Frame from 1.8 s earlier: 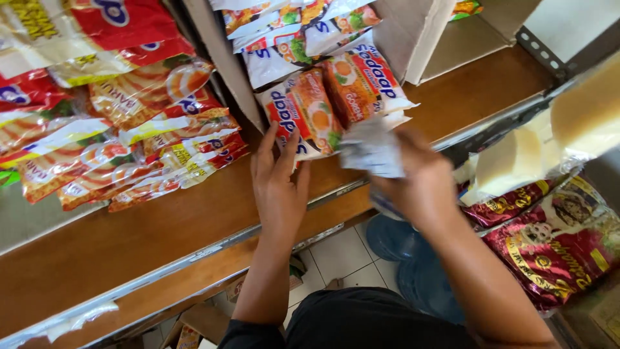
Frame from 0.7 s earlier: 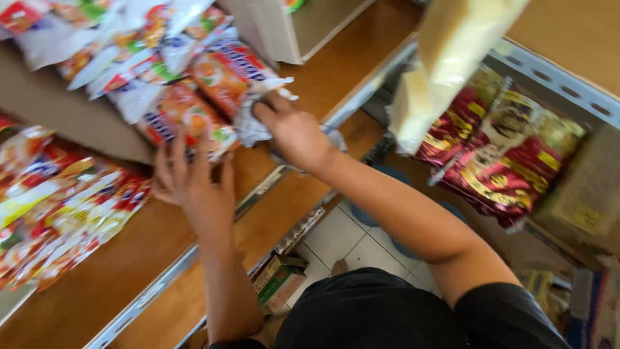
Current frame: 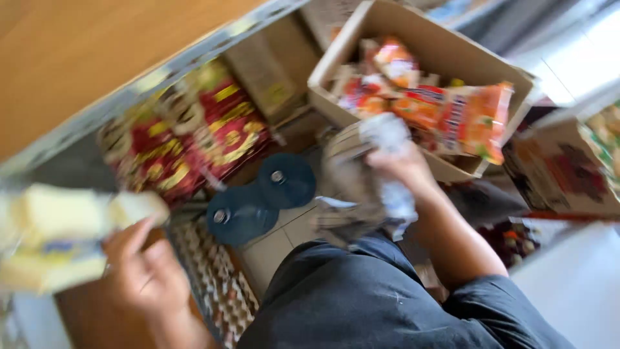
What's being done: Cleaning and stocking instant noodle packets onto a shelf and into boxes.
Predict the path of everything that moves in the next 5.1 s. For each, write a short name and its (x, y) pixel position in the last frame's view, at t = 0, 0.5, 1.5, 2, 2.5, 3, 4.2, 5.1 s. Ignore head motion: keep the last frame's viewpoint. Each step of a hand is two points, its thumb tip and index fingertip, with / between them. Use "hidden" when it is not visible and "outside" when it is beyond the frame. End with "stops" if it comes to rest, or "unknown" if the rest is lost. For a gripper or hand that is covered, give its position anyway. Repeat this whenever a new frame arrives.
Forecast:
checkered cleaning cloth: (366, 179) (573, 154) (481, 144) (362, 151) (226, 190) (240, 217) outside outside
orange-white Sedaap noodle packet: (475, 121) (473, 111) (429, 156) (305, 199) (226, 248) (206, 267) outside outside
left hand: (153, 240)/(149, 224) (456, 118)/(435, 71) (420, 168)/(422, 132) (268, 193)/(280, 186) (202, 261)/(213, 229) (158, 303)/(177, 264) outside outside
right hand: (373, 160)/(370, 146) (604, 140)/outside (457, 149)/(464, 134) (353, 149)/(354, 155) (224, 208)/(218, 195) (234, 237)/(229, 231) outside outside

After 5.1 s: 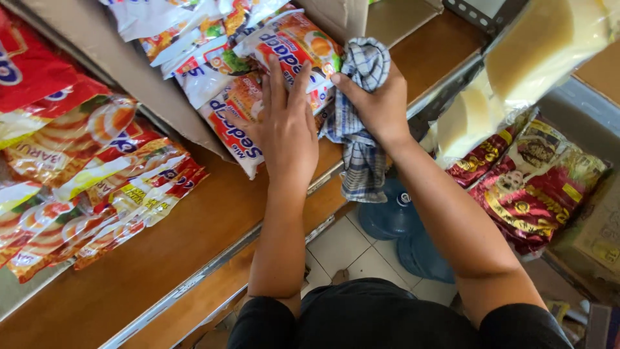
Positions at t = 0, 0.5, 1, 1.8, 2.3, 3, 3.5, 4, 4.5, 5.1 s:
checkered cleaning cloth: (360, 111) (433, 179) outside outside outside outside outside outside (475, 306) (458, 267)
orange-white Sedaap noodle packet: (293, 50) (306, 89) stops
orange-white Sedaap noodle packet: outside outside outside outside outside outside outside outside (473, 219) (410, 213)
left hand: (309, 98)/(308, 66) (294, 114)/(293, 73) (461, 145)/(466, 119) outside outside outside outside (608, 292)/outside (463, 222)/(472, 213) (403, 250)/(359, 194)
right hand: (334, 77)/(350, 57) (417, 169)/(435, 144) outside outside outside outside outside outside (484, 287)/(481, 268) (457, 245)/(442, 226)

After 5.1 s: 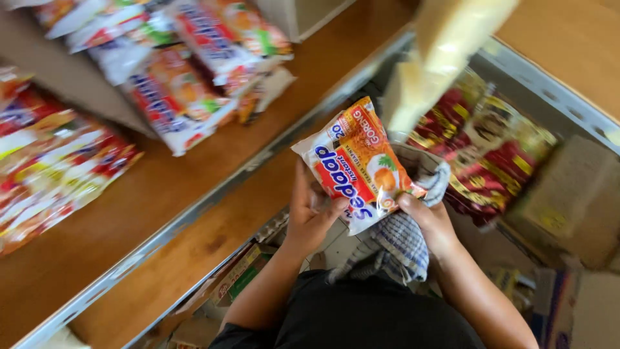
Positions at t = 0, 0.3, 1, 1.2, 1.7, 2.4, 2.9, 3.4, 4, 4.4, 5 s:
checkered cleaning cloth: (407, 221) (342, 194) (241, 145) (240, 148) (256, 139) (319, 164) (508, 290) outside outside outside outside
orange-white Sedaap noodle packet: (356, 165) (269, 135) (175, 87) (169, 75) (165, 77) stops
left hand: (345, 200)/(304, 147) (255, 174)/(177, 123) (185, 146)/(138, 116) (177, 127)/(160, 101) (196, 134)/(170, 104) (211, 125)/(203, 102) (501, 250)/(519, 219) outside outside outside outside
right hand: (405, 199)/(394, 183) (328, 161)/(325, 141) (211, 118)/(225, 88) (207, 114)/(212, 96) (234, 127)/(235, 112) (309, 164)/(309, 151) (515, 300)/(511, 271) outside outside outside outside

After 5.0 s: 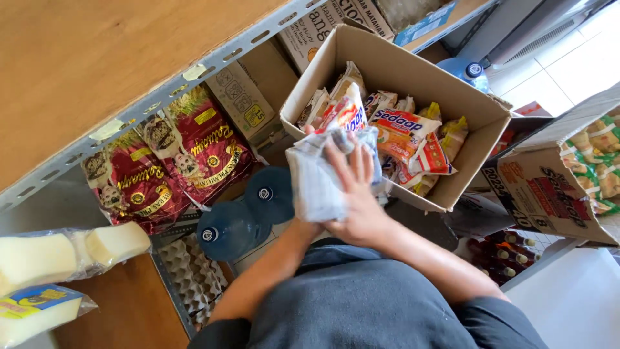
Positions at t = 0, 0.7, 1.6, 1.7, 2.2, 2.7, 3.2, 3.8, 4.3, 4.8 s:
checkered cleaning cloth: (325, 174) (381, 149) (214, 306) (200, 287) outside outside outside outside outside (368, 221)
orange-white Sedaap noodle packet: (344, 116) (310, 150) (117, 324) (116, 325) outside outside outside outside outside hidden
left hand: (329, 173)/(318, 143) (274, 174)/(259, 143) outside/(113, 334) outside outside outside outside outside outside (313, 251)/(303, 209)
right hand: (314, 210)/(309, 175) (366, 164)/(351, 136) (190, 307)/(173, 290) (177, 316)/(157, 283) outside outside outside outside outside/(175, 335) (406, 208)/(391, 190)

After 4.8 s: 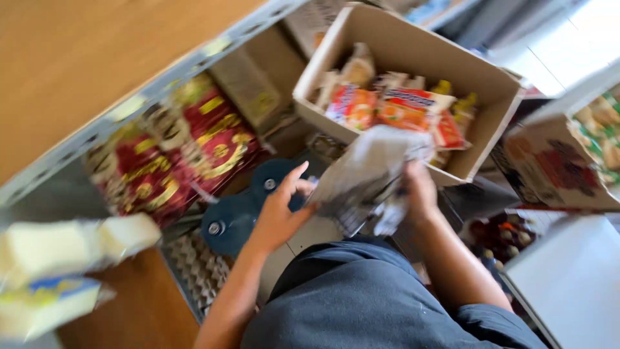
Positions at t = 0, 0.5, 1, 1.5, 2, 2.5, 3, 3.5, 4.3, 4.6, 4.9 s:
checkered cleaning cloth: (373, 179) (566, 122) (478, 110) (385, 152) (280, 180) (251, 212) (269, 194) (215, 226) (174, 334) outside outside
orange-white Sedaap noodle packet: (412, 109) (426, 97) (441, 97) (343, 184) (281, 206) (208, 212) (218, 214) (221, 277) outside outside outside
left hand: (317, 207)/(306, 164) (397, 126)/(439, 65) (447, 125)/(447, 52) (332, 161)/(337, 160) (263, 204)/(284, 198) (185, 252)/(214, 217) (181, 262)/(161, 244) (195, 292)/(211, 258) outside outside outside
right hand: (413, 161)/(397, 147) outside (447, 128)/(466, 85) (366, 149)/(358, 138) (286, 207)/(266, 160) (267, 253)/(239, 229) (260, 223)/(249, 192) (212, 232)/(197, 228) (158, 342)/(153, 333) outside outside

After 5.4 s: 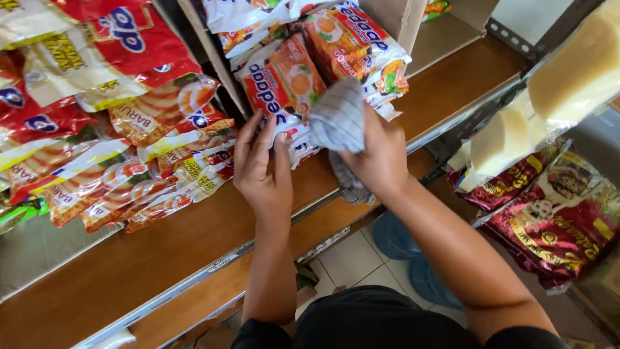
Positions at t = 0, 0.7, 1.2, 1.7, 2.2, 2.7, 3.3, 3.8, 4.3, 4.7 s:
checkered cleaning cloth: (339, 121) (408, 151) outside outside outside outside outside outside outside outside
orange-white Sedaap noodle packet: (283, 89) (269, 82) hidden hidden hidden hidden hidden hidden hidden hidden
left hand: (280, 138)/(273, 116) (291, 134)/(280, 109) (409, 163)/(386, 131) outside outside outside outside (595, 347)/(592, 336) (616, 321)/(616, 325) outside
right hand: (327, 138)/(344, 102) (389, 158)/(397, 135) outside outside outside outside outside outside outside outside

